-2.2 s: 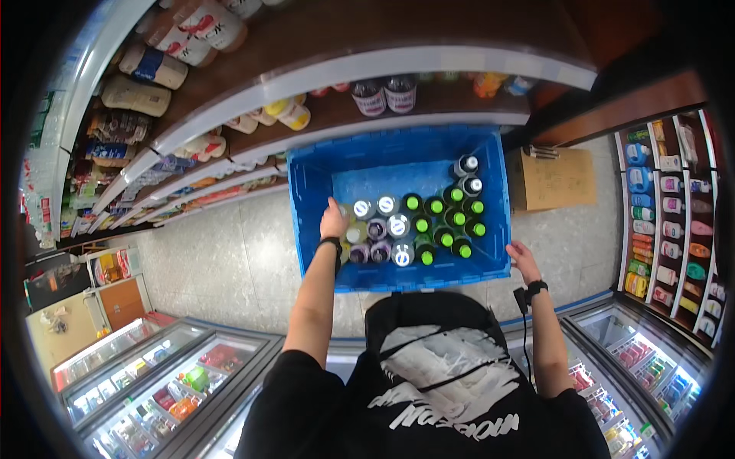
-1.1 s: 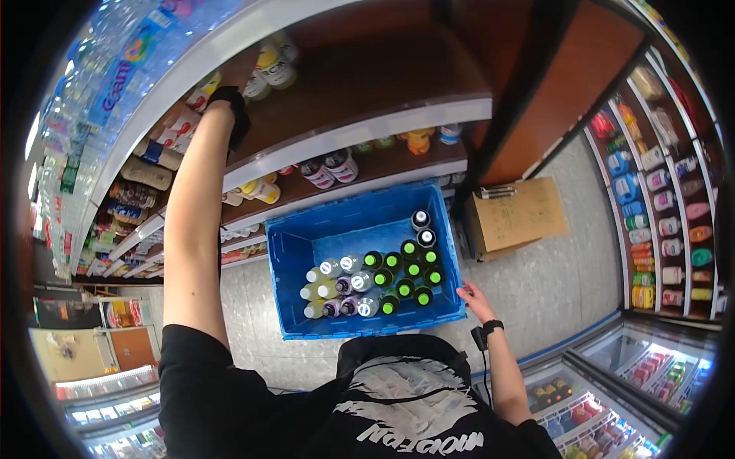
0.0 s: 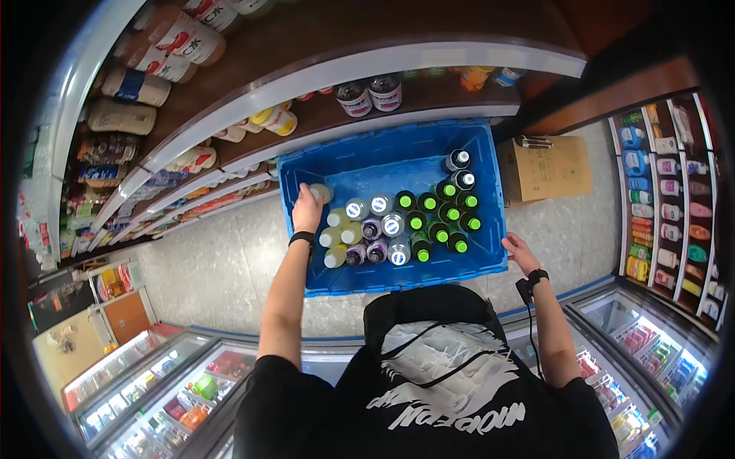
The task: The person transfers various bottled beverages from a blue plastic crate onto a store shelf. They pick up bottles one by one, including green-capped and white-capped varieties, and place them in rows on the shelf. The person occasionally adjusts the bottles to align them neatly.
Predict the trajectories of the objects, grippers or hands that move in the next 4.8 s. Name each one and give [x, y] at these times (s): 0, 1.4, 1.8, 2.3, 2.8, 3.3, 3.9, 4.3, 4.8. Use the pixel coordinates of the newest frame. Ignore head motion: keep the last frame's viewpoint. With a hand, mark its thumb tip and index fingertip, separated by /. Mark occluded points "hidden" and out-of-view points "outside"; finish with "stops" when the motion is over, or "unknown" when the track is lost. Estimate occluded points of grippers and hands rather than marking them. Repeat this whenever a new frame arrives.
yellow lemon drink bottle: hidden outside [208, 108] [321, 182] [328, 187] [320, 186] stops
yellow lemon drink bottle: outside outside outside outside outside outside outside [196, 27] [326, 197]
left hand: [321, 197]/[307, 188] outside [180, 163]/[145, 152] [325, 186]/[311, 175] [325, 184]/[319, 176] [303, 136]/[310, 123] outside [190, 22]/[157, 35] [297, 205]/[280, 185]

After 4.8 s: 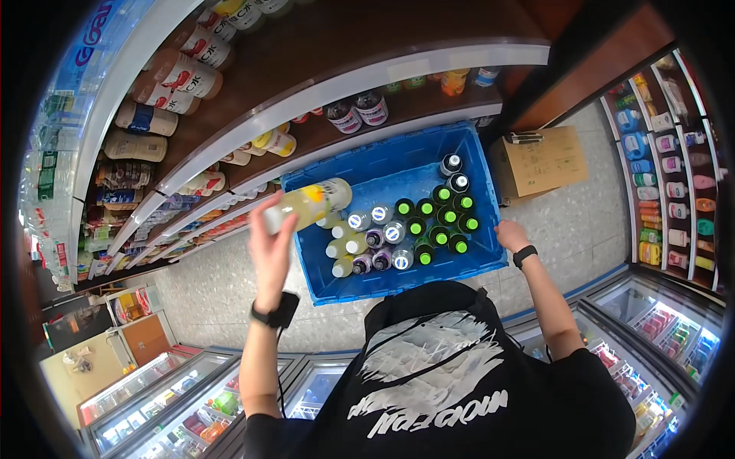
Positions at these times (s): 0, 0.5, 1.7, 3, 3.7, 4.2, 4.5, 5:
yellow lemon drink bottle: [310, 203] [343, 212] stops
yellow lemon drink bottle: hidden hidden hidden [327, 198] [343, 194] stops
left hand: [294, 217]/[278, 200] [353, 209]/[344, 196] outside [308, 212]/[296, 199] [347, 193]/[333, 186] [282, 69]/[280, 51] outside outside

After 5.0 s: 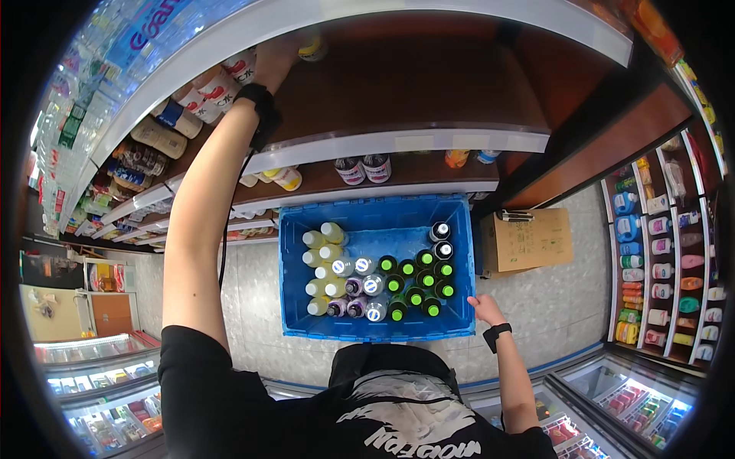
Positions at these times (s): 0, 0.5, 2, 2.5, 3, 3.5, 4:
yellow lemon drink bottle: [308, 47] [299, 248] [347, 245] stops
yellow lemon drink bottle: [326, 42] [326, 42] [326, 42] [332, 36] [365, 50] [378, 237] [377, 231]
left hand: [306, 33]/[294, 13] [231, 222]/[248, 216] [291, 288]/[286, 279] [300, 306]/[290, 284] [299, 287]/[290, 274] stops
right hand: [468, 297]/[474, 307] [470, 299]/[476, 310] [323, 130]/[323, 114] [292, 24]/[299, 18] [343, 42]/[344, 37] [355, 238]/[369, 221] [359, 228]/[378, 221]

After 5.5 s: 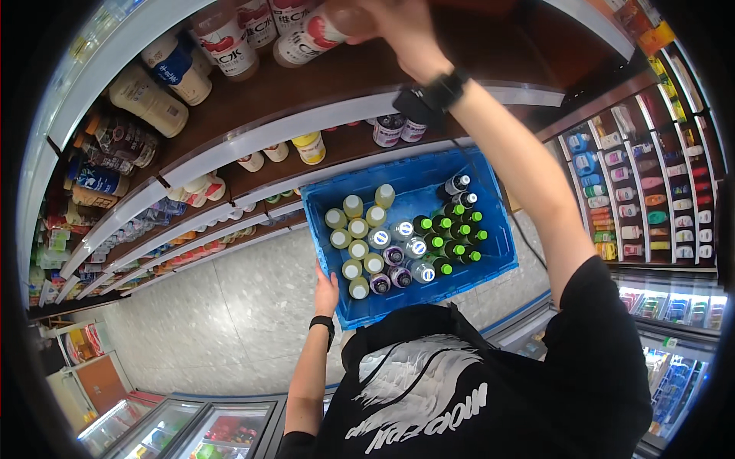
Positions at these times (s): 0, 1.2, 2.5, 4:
pink cherry drink bottle: [318, 33] [404, 212] stops
pink cherry drink bottle: [227, 42] [227, 42] [399, 103] [411, 189]
right hand: outside [398, 215]/[406, 203] [479, 68]/[476, 67] outside

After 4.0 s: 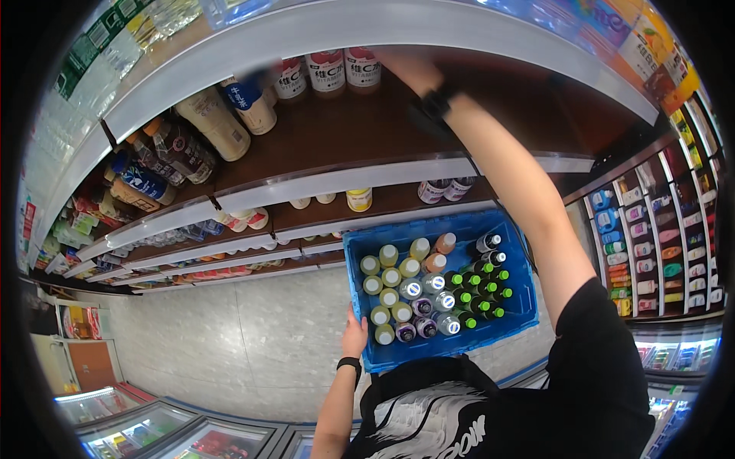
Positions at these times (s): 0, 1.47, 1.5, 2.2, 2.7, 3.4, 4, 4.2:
pink cherry drink bottle: [363, 69] [452, 261] [450, 260] [456, 264] stops
pink cherry drink bottle: [326, 71] [326, 71] [326, 71] [326, 71] [331, 68] [506, 249] [460, 246] [463, 243]
left hand: [364, 320]/[349, 304] [358, 327]/[343, 314] [358, 328]/[344, 316] [359, 327]/[347, 321] [366, 325]/[354, 317] [361, 329]/[347, 321] [359, 337]/[345, 328] [362, 332]/[348, 322]
right hand: [355, 32]/[362, 16] [447, 261]/[458, 251] [445, 261]/[457, 252] [413, 167]/[404, 148] [324, 43]/[330, 24] [515, 230]/[524, 223] [460, 248]/[463, 236] [468, 246]/[469, 230]

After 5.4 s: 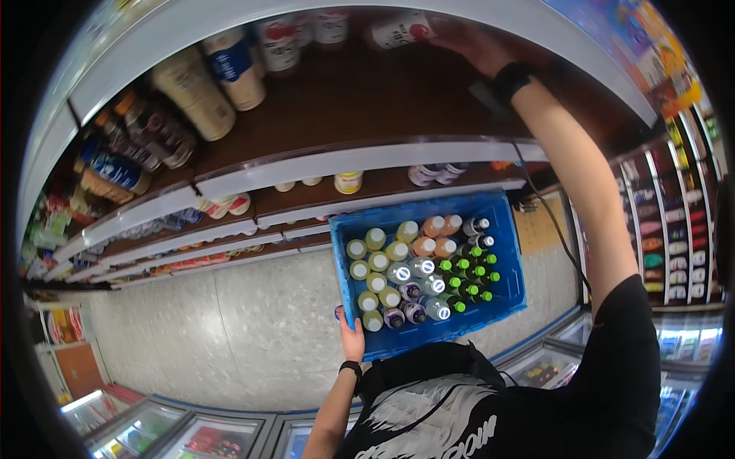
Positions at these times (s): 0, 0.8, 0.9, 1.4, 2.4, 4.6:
pink cherry drink bottle: [403, 31] [471, 232] [462, 233] [446, 239] [456, 242] [456, 242]
left hand: [358, 320]/[343, 308] [362, 335]/[353, 321] [383, 347]/[376, 335] [397, 355]/[377, 340] [405, 350]/[380, 333] [399, 352]/[375, 335]
right hand: [464, 23]/[441, 21] [469, 233]/[472, 219] [459, 234]/[464, 221] [443, 239]/[445, 235] [503, 282]/[511, 265] [501, 279]/[501, 277]

